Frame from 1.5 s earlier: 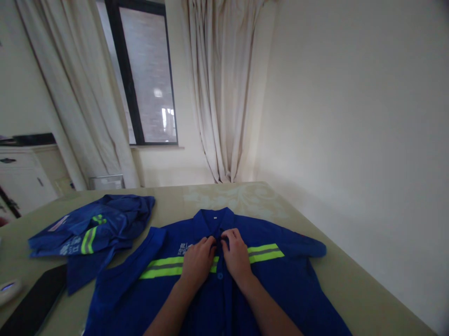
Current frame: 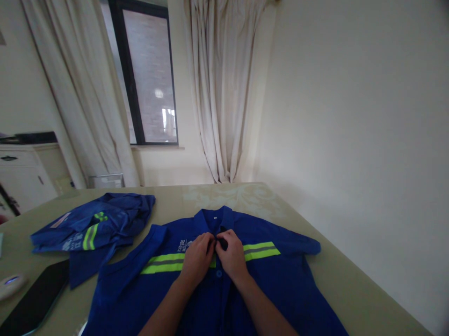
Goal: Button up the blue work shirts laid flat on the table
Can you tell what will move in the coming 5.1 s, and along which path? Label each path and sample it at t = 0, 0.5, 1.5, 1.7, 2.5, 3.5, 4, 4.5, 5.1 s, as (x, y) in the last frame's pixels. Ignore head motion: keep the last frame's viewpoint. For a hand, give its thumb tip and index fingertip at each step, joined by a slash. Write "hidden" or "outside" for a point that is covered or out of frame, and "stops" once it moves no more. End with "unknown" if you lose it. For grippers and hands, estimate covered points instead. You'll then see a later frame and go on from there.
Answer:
black smartphone: (39, 297) (39, 297) (39, 297) (39, 297) (39, 297) (39, 297) (38, 286) (37, 276) (28, 278)

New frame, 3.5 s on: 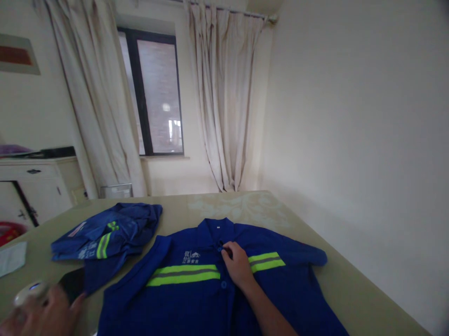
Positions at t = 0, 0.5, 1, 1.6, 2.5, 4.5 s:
blue work shirt with reflective stripes: (224, 290) (225, 290) (226, 290) (226, 291) (226, 291) (215, 290)
black smartphone: (66, 291) (61, 286) (58, 282) (52, 284) (51, 286) (34, 334)
right hand: (225, 251)/(222, 250) (225, 251)/(221, 251) (224, 250)/(222, 250) (224, 250)/(222, 250) (224, 250)/(222, 250) (214, 272)/(209, 251)

